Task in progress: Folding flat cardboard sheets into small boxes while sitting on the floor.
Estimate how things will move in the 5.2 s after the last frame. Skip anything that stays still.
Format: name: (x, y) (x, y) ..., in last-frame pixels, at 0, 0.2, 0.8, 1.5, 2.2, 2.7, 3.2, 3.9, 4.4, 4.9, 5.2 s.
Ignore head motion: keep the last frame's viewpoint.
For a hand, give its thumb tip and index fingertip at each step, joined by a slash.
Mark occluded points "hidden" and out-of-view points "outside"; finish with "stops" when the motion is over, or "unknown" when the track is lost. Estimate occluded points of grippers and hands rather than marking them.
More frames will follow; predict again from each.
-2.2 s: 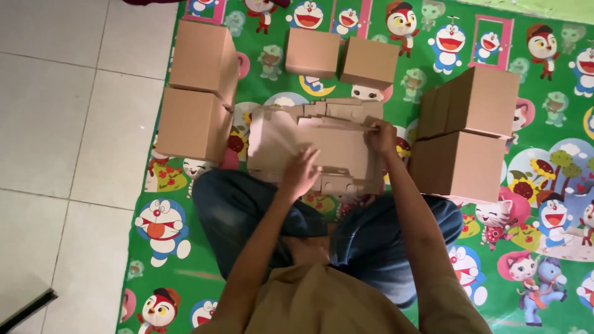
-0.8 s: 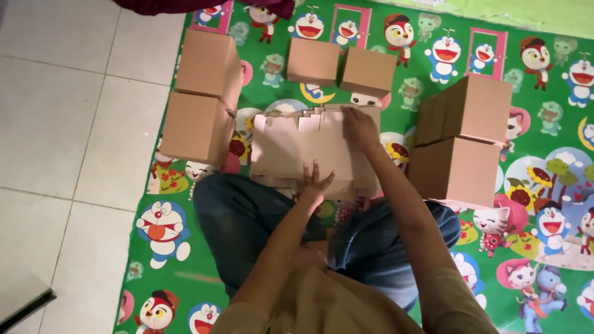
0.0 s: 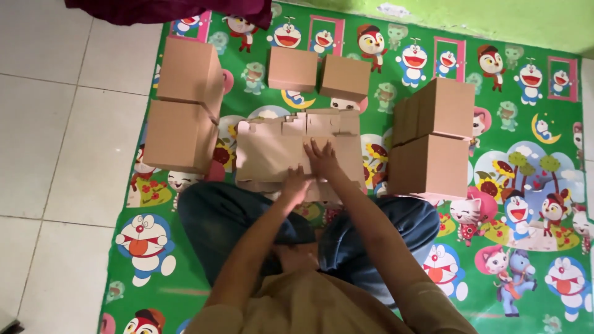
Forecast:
flat die-cut cardboard box sheet: (297, 157) (298, 162) (291, 163) (289, 164) (286, 163) (294, 163) stops
left hand: (301, 191)/(312, 176) (294, 174)/(298, 155) (292, 149)/(298, 140) (285, 158)/(288, 144) (277, 163)/(279, 152) (275, 173)/(280, 148) (272, 138)/(271, 123) (271, 175)/(267, 145) (274, 177)/(269, 146) (269, 199)/(262, 171) (291, 199)/(291, 178)
right hand: (315, 168)/(304, 145) (314, 167)/(303, 150) (301, 161)/(298, 146) (305, 170)/(293, 146) (301, 155)/(290, 137) (285, 171)/(287, 137) (280, 172)/(279, 148) (283, 168)/(282, 143) (285, 169)/(283, 151) (354, 185)/(356, 173) (346, 185)/(350, 179)

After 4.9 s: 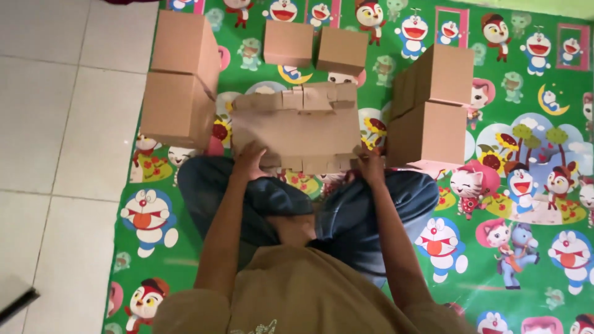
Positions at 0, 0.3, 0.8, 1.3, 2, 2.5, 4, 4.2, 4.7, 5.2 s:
flat die-cut cardboard box sheet: (295, 135) (294, 136) (280, 133) (279, 127) (281, 133) (280, 134) (284, 141) (284, 135) (281, 139) (279, 138)
left hand: (271, 174)/(265, 147) (292, 172)/(292, 152) (335, 150)/(341, 142) (305, 150)/(312, 144) (310, 157)/(315, 155) (310, 162)/(317, 158) (319, 164)/(319, 161) stops
right hand: (356, 161)/(357, 148) (347, 159)/(351, 153) (336, 166)/(335, 167) (323, 166)/(323, 168) (316, 163)/(317, 166) (316, 168)/(317, 172) (322, 165)/(328, 175) (322, 163)/(328, 173) (323, 159)/(324, 164) (316, 166)/(322, 177)

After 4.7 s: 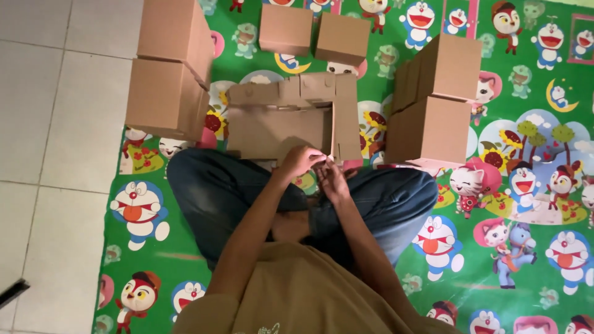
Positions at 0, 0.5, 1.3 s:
left hand: (325, 159)/(323, 155) (320, 159)/(322, 156) (316, 168)/(324, 157)
right hand: (325, 155)/(326, 160) (318, 162)/(324, 173) (319, 166)/(321, 165)

